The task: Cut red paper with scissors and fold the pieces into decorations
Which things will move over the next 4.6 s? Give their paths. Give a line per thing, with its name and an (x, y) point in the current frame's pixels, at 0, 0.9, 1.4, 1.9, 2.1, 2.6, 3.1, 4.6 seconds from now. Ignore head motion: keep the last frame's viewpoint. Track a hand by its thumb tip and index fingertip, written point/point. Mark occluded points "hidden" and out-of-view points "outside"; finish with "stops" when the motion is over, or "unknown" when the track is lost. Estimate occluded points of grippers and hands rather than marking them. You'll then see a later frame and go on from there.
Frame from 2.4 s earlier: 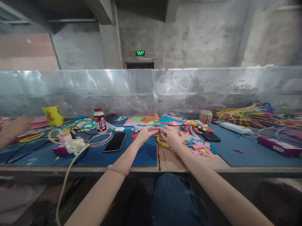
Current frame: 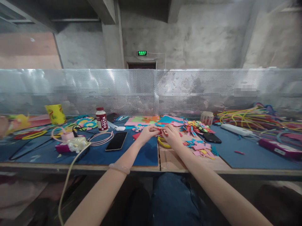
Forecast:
left hand: (160, 132)/(160, 130) (161, 133)/(161, 131) (160, 132)/(160, 131) (160, 133)/(158, 131) (161, 133)/(158, 131) (160, 132)/(159, 134) (159, 129)/(160, 134) (160, 134)/(161, 137)

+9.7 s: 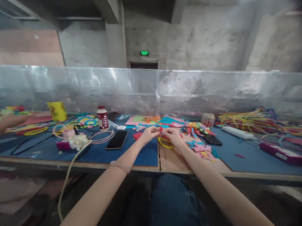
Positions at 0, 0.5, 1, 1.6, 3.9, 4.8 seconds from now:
red paper sheet: (137, 136) (137, 136) (137, 136) (137, 136) (139, 138) (161, 123)
scissors with blue handles: hidden hidden hidden hidden (151, 132) (165, 119)
left hand: (161, 133)/(160, 132) (159, 130)/(160, 130) (159, 129)/(161, 130) (161, 132)/(160, 132) (138, 137)/(136, 140) (162, 122)/(162, 125)
right hand: (162, 132)/(161, 134) (162, 132)/(162, 128) (163, 131)/(163, 131) (161, 132)/(160, 133) (151, 133)/(152, 136) (163, 121)/(165, 116)

